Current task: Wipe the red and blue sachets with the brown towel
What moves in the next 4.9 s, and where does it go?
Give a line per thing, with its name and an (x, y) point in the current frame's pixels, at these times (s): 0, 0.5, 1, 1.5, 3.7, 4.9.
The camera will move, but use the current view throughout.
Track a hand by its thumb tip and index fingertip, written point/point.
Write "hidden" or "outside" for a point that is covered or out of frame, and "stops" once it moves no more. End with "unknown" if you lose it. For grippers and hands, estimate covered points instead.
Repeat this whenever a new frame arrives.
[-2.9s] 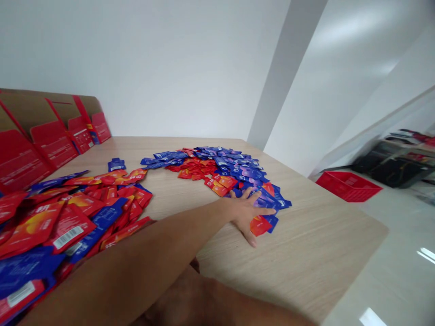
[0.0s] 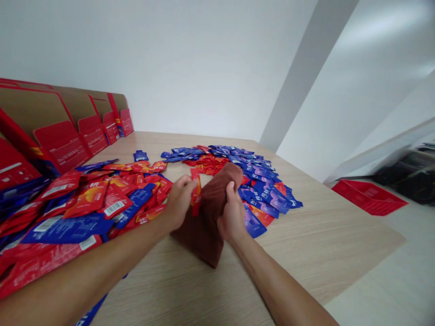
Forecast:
brown towel: (206, 220) (204, 239) (191, 233) hidden (158, 237) (172, 241)
red sachet: (196, 195) (190, 181) (185, 170) (187, 180) hidden hidden
left hand: (198, 181)/(193, 188) (214, 182)/(216, 168) (186, 161)/(186, 157) (194, 163)/(192, 170) (181, 164)/(181, 155) (190, 179)/(189, 180)
right hand: (229, 180)/(222, 177) (219, 185)/(207, 185) (209, 187)/(201, 189) unknown

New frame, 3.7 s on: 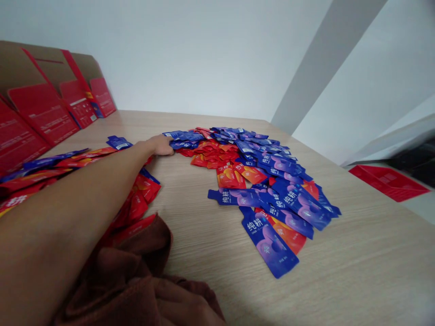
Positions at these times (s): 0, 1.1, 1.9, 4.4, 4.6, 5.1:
brown towel: (133, 276) outside (208, 248) (194, 309) (176, 322) (187, 304)
left hand: (174, 153)/(174, 141) (184, 178)/(182, 179) (152, 179)/(169, 158) (198, 179)/(212, 167) (183, 161)/(201, 167) (206, 198)/(188, 184)
right hand: (118, 325)/outside (137, 319)/outside (255, 192)/(240, 186) (212, 215)/(198, 205) (185, 248)/(185, 220) (207, 219)/(209, 201)

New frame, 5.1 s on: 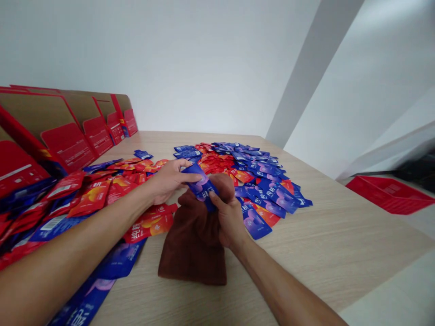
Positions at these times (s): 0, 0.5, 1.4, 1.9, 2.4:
brown towel: (196, 237) (202, 253) (198, 228) stops
blue sachet: (200, 186) (209, 192) (132, 159) (114, 167) (114, 167)
blue sachet: hidden (182, 175) (182, 175) (185, 173) (182, 162)
left hand: (207, 177)/(196, 172) (220, 209)/(229, 190) (142, 161)/(136, 162) (187, 170)/(182, 165) (192, 171)/(189, 167)
right hand: (207, 190)/(209, 185) (221, 188)/(215, 185) (226, 180)/(218, 178) (215, 186)/(209, 186) (222, 184)/(217, 182)

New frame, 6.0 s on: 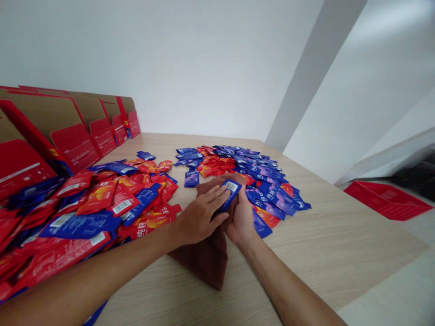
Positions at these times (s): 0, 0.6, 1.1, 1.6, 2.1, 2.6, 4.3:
blue sachet: (226, 194) (214, 183) (199, 169) (219, 179) (139, 134) hidden (122, 167)
blue sachet: (192, 179) (192, 179) (192, 179) (192, 179) (192, 179) (192, 179) (212, 172)
left hand: (228, 216)/(234, 195) (218, 192)/(214, 171) (202, 164)/(199, 156) (216, 188)/(224, 174) (152, 140)/(153, 135) unknown

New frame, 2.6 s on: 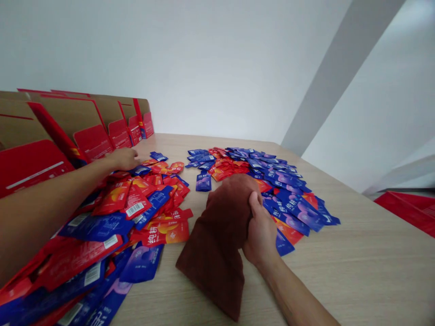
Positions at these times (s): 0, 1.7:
brown towel: (219, 243) (214, 255)
blue sachet: (203, 182) (228, 177)
right hand: (250, 191)/(240, 191) (236, 195)/(222, 189)

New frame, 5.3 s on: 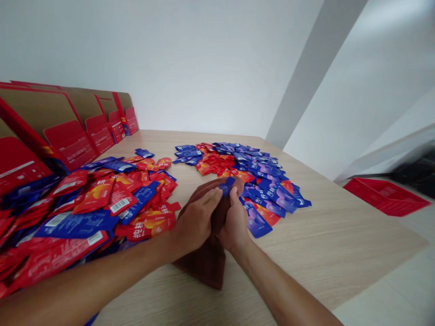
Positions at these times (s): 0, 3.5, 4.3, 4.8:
brown towel: (206, 248) (187, 235) (181, 222) (183, 231)
bunch of blue sachets: (188, 155) hidden (206, 170) (217, 185)
right hand: (231, 186)/(221, 184) (159, 271)/(154, 255) (172, 255)/(173, 254) (184, 228)/(178, 243)

